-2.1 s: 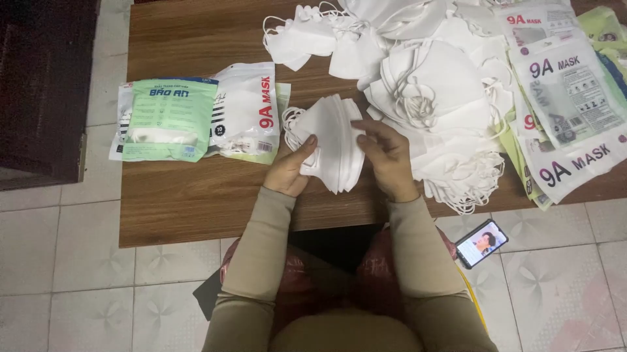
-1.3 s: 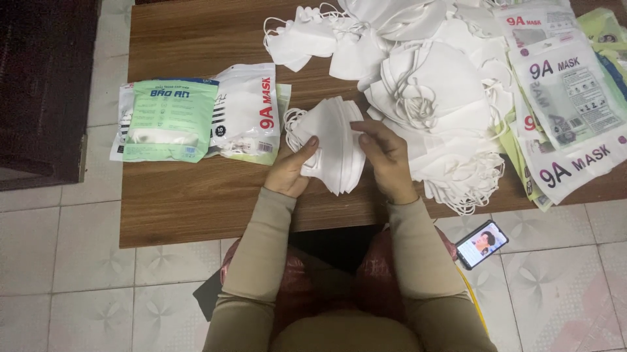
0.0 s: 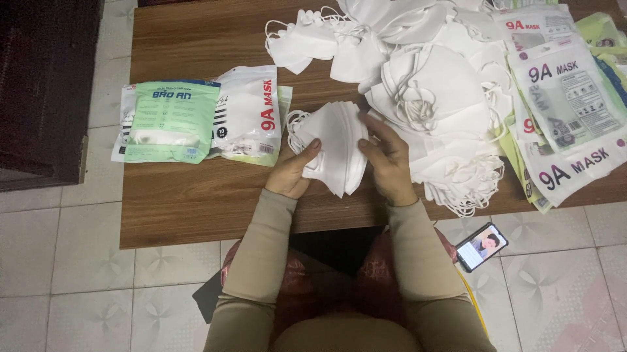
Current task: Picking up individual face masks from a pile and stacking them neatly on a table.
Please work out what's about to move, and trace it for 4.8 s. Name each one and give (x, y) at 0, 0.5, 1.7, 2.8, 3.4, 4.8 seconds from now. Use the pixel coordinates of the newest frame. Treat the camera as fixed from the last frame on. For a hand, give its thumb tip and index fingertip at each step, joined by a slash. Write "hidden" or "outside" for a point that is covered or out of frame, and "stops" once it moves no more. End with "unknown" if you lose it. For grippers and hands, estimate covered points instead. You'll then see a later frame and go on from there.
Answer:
thick stack of white masks: (332, 147) (332, 147) (335, 154) (337, 149) (277, 96) (424, 115)
white pouch with purple 9A MASK lettering: (567, 95) (567, 95) (567, 95) (567, 95) (594, 110) (333, 166)
left hand: (322, 139)/(315, 117) (322, 138)/(318, 117) (327, 146)/(323, 125) (327, 160)/(328, 149) (282, 120)/(282, 110) (373, 174)/(359, 160)
right hand: (362, 139)/(362, 117) (362, 141)/(360, 124) (367, 134)/(363, 119) (352, 154)/(353, 143) (567, 162)/(579, 146) (429, 116)/(435, 104)

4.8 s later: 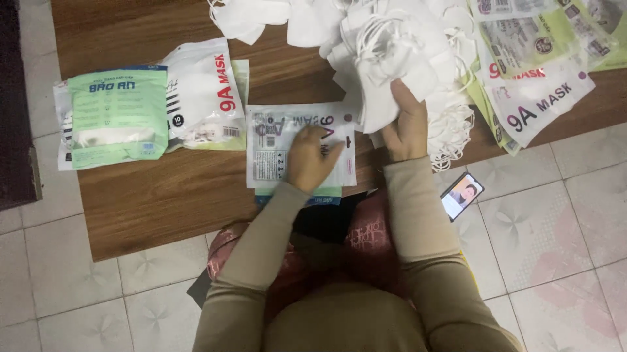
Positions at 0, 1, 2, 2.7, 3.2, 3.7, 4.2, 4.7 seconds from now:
thick stack of white masks: (386, 76) (354, 137) (337, 115) hidden hidden hidden hidden hidden
white pouch with purple 9A MASK lettering: (299, 145) (291, 121) (325, 121) (241, 94) (139, 97) (146, 91) stops
green Bao An 9A pouch: (299, 194) (299, 194) (299, 194) (299, 194) (278, 176) (319, 142) (496, 32) (490, 36)
left hand: (343, 145)/(327, 133) (328, 136)/(329, 149) (369, 179)/(362, 170) (230, 119)/(211, 102) (198, 141)/(182, 106) (248, 111)/(246, 102) (260, 112)/(261, 103) (275, 113)/(275, 107)
right hand: (391, 77)/(395, 64) (344, 131)/(348, 124) (348, 126)/(349, 122) (341, 89)/(343, 83) (303, 164)/(319, 113) (341, 116)/(379, 78) (535, 44)/(600, 41) (405, 54)/(435, 27)

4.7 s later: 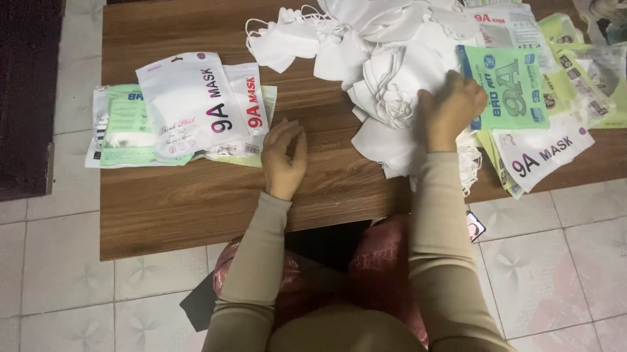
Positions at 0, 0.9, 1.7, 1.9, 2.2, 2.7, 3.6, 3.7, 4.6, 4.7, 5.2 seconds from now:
white folded mask: hidden hidden hidden (409, 81) (402, 88) (402, 90) (326, 143) (326, 144) hidden hidden hidden
white folded mask: hidden hidden hidden hidden hidden hidden (415, 89) (415, 89) (415, 89) (405, 88) (334, 135)
right hand: (422, 95)/(451, 75) (420, 91)/(450, 74) (418, 101)/(443, 84) (421, 97)/(440, 85) (430, 89)/(436, 88) (439, 88)/(437, 87) (341, 128)/(340, 123) (339, 128)/(339, 125) (418, 101)/(449, 80) (423, 98)/(436, 91) (344, 126)/(348, 122)

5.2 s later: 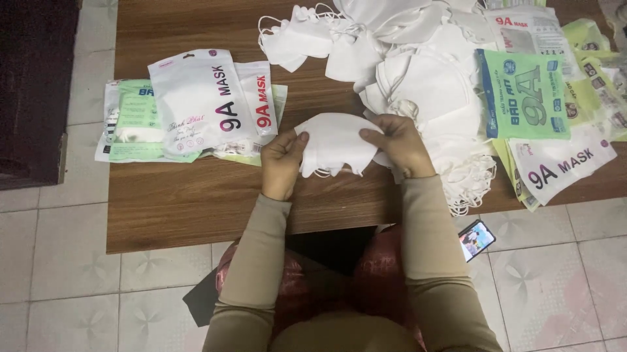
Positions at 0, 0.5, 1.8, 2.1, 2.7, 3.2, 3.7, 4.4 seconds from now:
white folded mask: (431, 88) (431, 88) (413, 88) (344, 135) hidden hidden hidden hidden
white folded mask: hidden hidden hidden hidden (432, 82) (432, 82) (436, 92) (358, 125)
right hand: (356, 129)/(359, 125) (345, 137)/(347, 130) (444, 94)/(448, 89) (361, 121)/(363, 117) (345, 128)/(347, 124) (439, 100)/(475, 83) (464, 96)/(476, 88) (381, 118)/(380, 118)

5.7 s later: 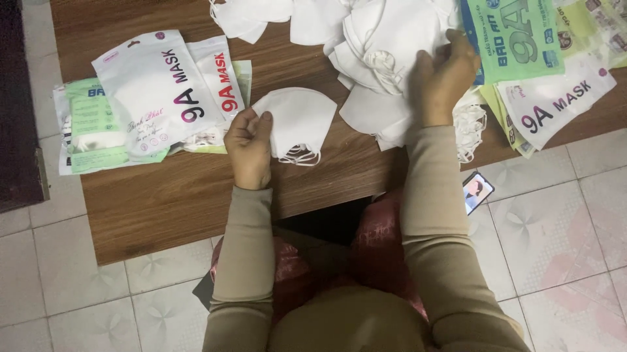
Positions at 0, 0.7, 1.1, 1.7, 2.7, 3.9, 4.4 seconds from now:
small stack of white masks: (295, 119) (292, 118) (292, 118) (299, 120) (292, 120) (295, 124) (310, 137)
white folded mask: (411, 39) (309, 105) hidden hidden hidden hidden hidden
white folded mask: hidden hidden hidden hidden (425, 53) (324, 137) (319, 137)
left hand: (267, 115)/(264, 107) (264, 112)/(261, 105) (264, 112)/(259, 105) (283, 120)/(270, 94) (277, 120)/(280, 110) (275, 116)/(287, 113) (288, 121)/(294, 119)
right hand: (430, 59)/(446, 33) (342, 86)/(341, 83) (327, 97)/(326, 94) (311, 104)/(315, 93) (459, 55)/(464, 41) (331, 117)/(325, 103) (323, 118)/(320, 104)

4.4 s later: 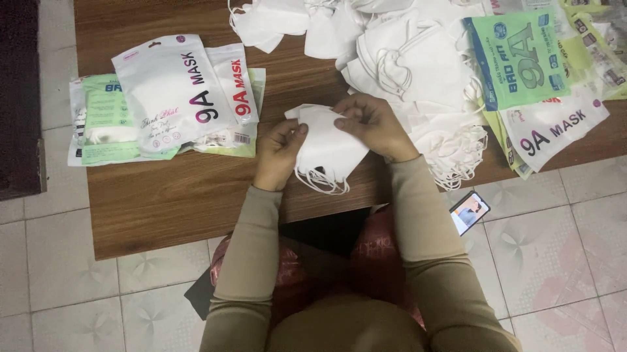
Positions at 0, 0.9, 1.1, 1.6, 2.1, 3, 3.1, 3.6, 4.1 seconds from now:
small stack of white masks: (323, 142) (329, 124) (331, 126) (322, 129) (322, 131) (318, 127) stops
white folded mask: hidden hidden hidden hidden hidden (430, 58) (430, 58) (411, 67) (396, 82)
left hand: (303, 125)/(309, 124) (312, 121)/(313, 115) (313, 125)/(316, 128) (304, 126)/(303, 109) (302, 117)/(308, 116) (296, 118)/(300, 114) (295, 119)/(300, 120) (295, 118)/(300, 114) (293, 118)/(298, 126)
right hand: (336, 125)/(335, 112) (358, 110)/(361, 109) (361, 112)/(364, 111) (365, 107)/(370, 107) (346, 115)/(347, 109) (453, 77)/(461, 63) (444, 85)/(470, 64) (455, 87)/(436, 70) (439, 72)/(435, 69)

